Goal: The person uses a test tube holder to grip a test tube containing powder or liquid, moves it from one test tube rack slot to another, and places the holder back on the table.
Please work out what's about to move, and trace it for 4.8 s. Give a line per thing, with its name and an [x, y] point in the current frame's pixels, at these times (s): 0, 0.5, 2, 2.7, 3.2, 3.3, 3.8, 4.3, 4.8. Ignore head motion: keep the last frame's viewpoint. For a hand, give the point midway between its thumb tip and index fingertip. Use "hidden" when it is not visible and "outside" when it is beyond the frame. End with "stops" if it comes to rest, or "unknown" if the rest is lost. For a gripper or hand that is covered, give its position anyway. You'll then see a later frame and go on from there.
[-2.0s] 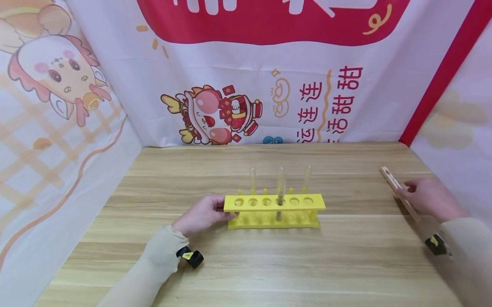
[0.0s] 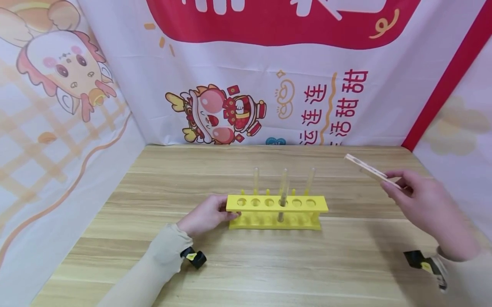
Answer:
wooden test tube holder: [377, 173] [348, 183] [309, 185] [308, 185] [304, 190] [305, 191] [303, 199] stops
right hand: [379, 180] [351, 189] [316, 191] [315, 191] [311, 194] [310, 196] [309, 202] stops

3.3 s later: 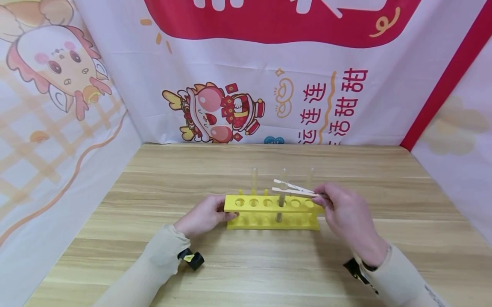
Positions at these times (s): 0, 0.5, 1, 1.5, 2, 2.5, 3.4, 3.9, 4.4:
wooden test tube holder: [304, 192] [302, 200] [302, 203] [302, 202] [302, 202] [304, 197] [310, 178] [307, 171] [300, 171]
glass test tube with brownish powder: [281, 200] [281, 200] [282, 200] [282, 200] [282, 200] [283, 195] [287, 179] [285, 172] [277, 173]
right hand: [309, 197] [307, 203] [307, 203] [306, 203] [306, 203] [309, 199] [318, 182] [316, 175] [308, 175]

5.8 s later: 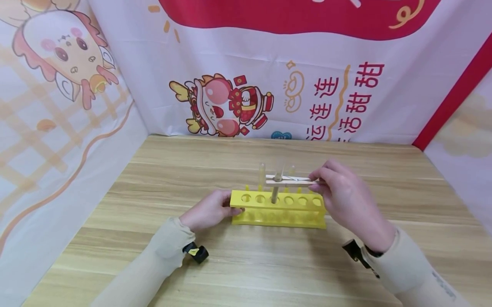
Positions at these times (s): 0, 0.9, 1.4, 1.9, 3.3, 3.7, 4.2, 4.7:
wooden test tube holder: [298, 181] [296, 189] [295, 194] [295, 196] [293, 198] [294, 195] [298, 187] [304, 175]
glass test tube with brownish powder: [278, 181] [276, 190] [275, 195] stops
right hand: [307, 184] [305, 191] [302, 196] [301, 197] [301, 199] [302, 197] [305, 190] [312, 179]

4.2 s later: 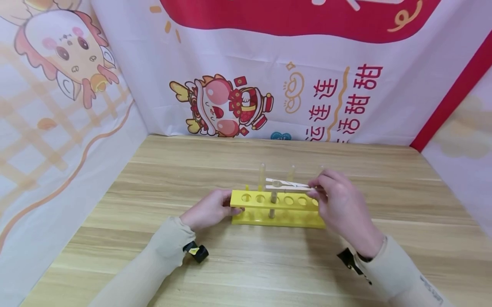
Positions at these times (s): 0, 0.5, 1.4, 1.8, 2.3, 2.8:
wooden test tube holder: [298, 187] [304, 174] [359, 147] [384, 151] [404, 170] [405, 186]
right hand: [305, 189] [312, 179] [363, 154] [386, 159] [400, 177] [401, 192]

